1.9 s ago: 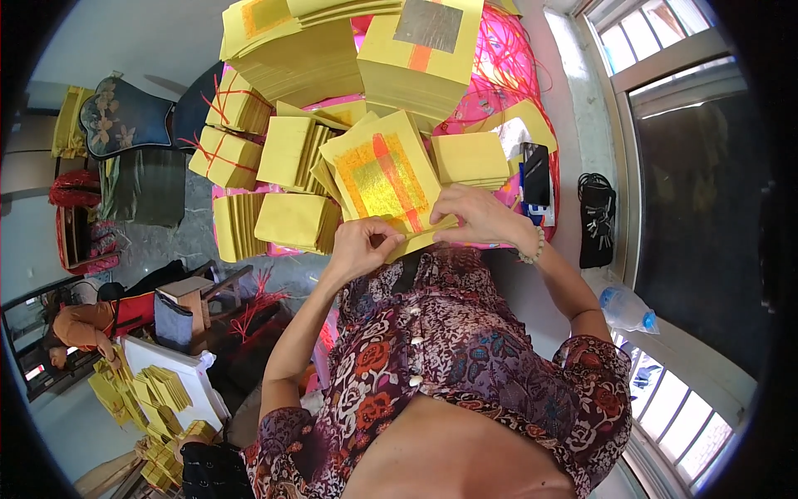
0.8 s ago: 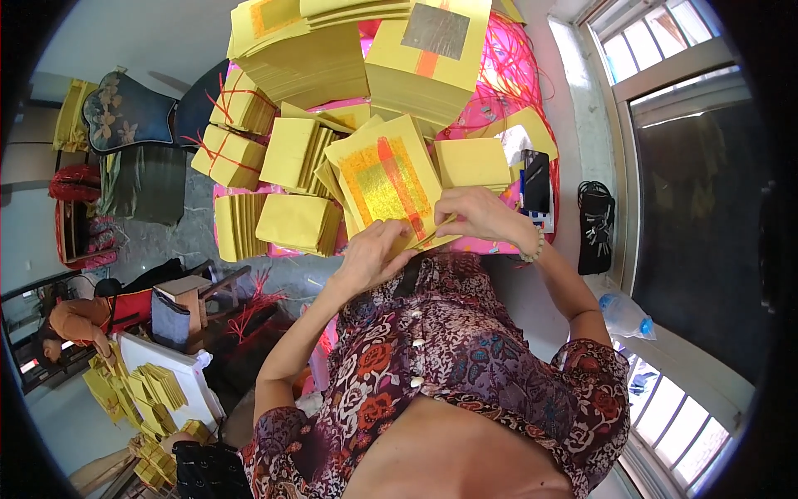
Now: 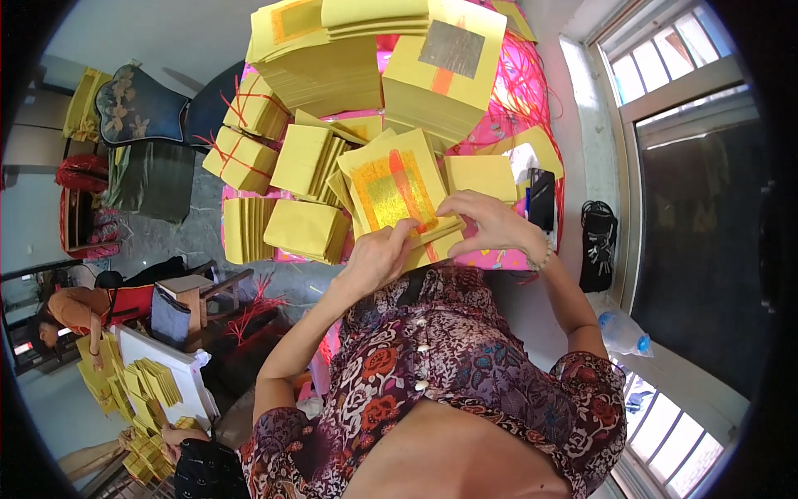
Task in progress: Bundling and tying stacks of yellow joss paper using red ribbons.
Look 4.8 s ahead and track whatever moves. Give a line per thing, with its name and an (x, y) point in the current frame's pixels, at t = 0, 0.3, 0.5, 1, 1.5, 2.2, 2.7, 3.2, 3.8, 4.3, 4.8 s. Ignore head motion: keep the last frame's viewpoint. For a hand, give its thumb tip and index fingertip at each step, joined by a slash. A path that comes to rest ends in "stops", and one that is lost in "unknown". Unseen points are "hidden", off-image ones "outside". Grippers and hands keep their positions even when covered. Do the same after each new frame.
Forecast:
sheaf of yellow joss paper with gold foil: (397, 193) (394, 187) (401, 186) (400, 174) (399, 151) (391, 169) (403, 171) (398, 185) (395, 184) stops
left hand: (408, 245)/(412, 226) (404, 234)/(405, 206) (392, 219)/(377, 175) (382, 200)/(341, 170) (364, 169)/(354, 154) (374, 191)/(349, 169) (365, 193)/(358, 175) (378, 214)/(361, 198) (377, 207)/(350, 184) (378, 206)/(365, 193) (386, 212)/(384, 200)
right hand: (451, 240)/(448, 220) (445, 218)/(442, 202) (438, 192)/(437, 181) (436, 172)/(434, 164) (431, 164)/(444, 120) (426, 176)/(433, 141) (440, 183)/(443, 156) (434, 195)/(442, 193) (429, 189)/(447, 192) stops

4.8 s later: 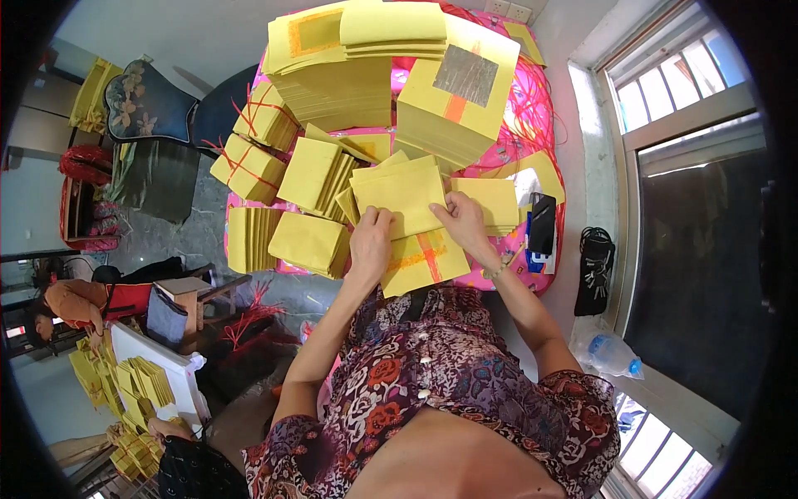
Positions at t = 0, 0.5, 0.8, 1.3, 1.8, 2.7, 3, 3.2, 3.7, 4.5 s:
sheaf of yellow joss paper with gold foil: (399, 200) (399, 199) (400, 197) (406, 192) (403, 194) (398, 200) (394, 201) (394, 200) (395, 195) (485, 190)
left hand: (390, 230)/(388, 219) (397, 230)/(391, 216) (405, 228)/(398, 212) (413, 224)/(404, 209) (411, 224)/(403, 208) (386, 237)/(382, 232) (371, 237)/(370, 233) (370, 238)/(365, 233) (368, 227)/(353, 224) (397, 242)/(392, 227)
right hand: (432, 208)/(449, 213) (440, 195)/(456, 196) (422, 234)/(431, 230) (429, 224)/(440, 224) (426, 225)/(437, 224) (421, 232)/(428, 227) (416, 233)/(424, 229) (417, 237)/(423, 227) (420, 228)/(423, 216) (513, 200)/(512, 192)

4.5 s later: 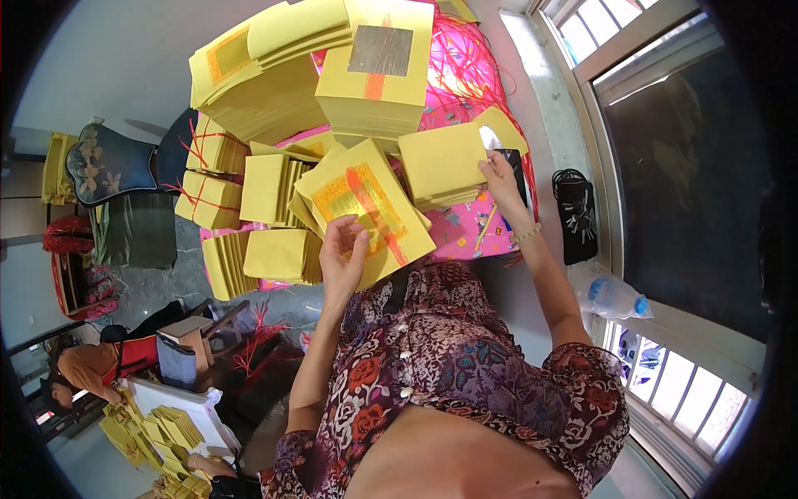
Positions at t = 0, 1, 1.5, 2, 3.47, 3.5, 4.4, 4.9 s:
sheaf of yellow joss paper with gold foil: (444, 158) (439, 174) stops
sheaf of yellow joss paper with gold foil: (364, 210) (364, 210) (364, 210) (361, 209) (356, 186) stops
left hand: (363, 233)/(355, 220) (390, 259)/(379, 239) (389, 277)/(377, 253) (386, 263)/(378, 263) (330, 209)/(323, 204) (330, 208)/(322, 202) (327, 202)/(306, 196) (330, 201)/(317, 201)
right hand: (477, 162)/(474, 153) (469, 174)/(477, 169) (432, 203)/(433, 192) (418, 252)/(421, 241) (380, 179)/(387, 170) (379, 178)/(388, 169) (378, 177)/(395, 174) (377, 175)/(395, 172)

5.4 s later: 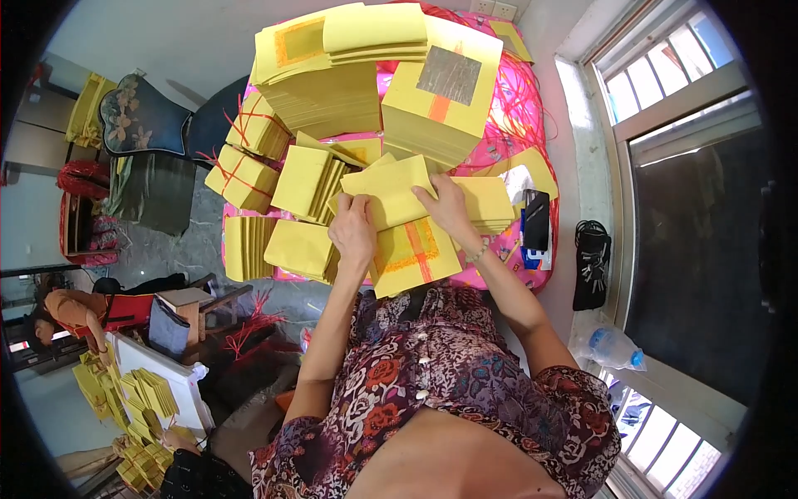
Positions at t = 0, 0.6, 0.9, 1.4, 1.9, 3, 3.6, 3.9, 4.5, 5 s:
sheaf of yellow joss paper with gold foil: (388, 192) (389, 193) (389, 191) (390, 193) (390, 192) (386, 185) (449, 194) (477, 189) (471, 197) (471, 200)
left hand: (367, 205)/(366, 201) (390, 219)/(380, 205) (391, 220)/(384, 211) (390, 222)/(385, 214) (385, 231)/(382, 218) (370, 228)/(377, 218) (405, 246)/(412, 233) (411, 266)/(415, 252) (409, 266)/(415, 254) (414, 273)/(415, 258)
right hand: (415, 191)/(431, 191) (415, 190)/(431, 190) (423, 185)/(438, 184) (410, 223)/(418, 217) (405, 225)/(417, 219) (399, 220)/(400, 200) (487, 204)/(479, 195) (505, 199)/(502, 190) (497, 207)/(505, 201) (495, 207)/(507, 204)

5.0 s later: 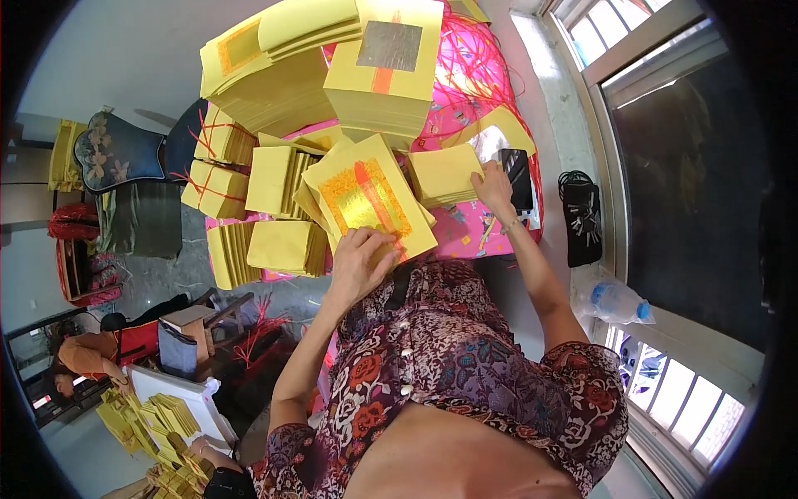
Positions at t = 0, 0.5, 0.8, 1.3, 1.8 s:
left hand: (394, 254)/(391, 238) (395, 269)/(390, 248) (391, 259)/(387, 251) (391, 253)/(389, 251) (398, 261)/(393, 255)
right hand: (473, 173)/(486, 169) (469, 162)/(481, 150) (423, 238)/(423, 223) (418, 244)/(421, 238) (423, 259)/(421, 239)

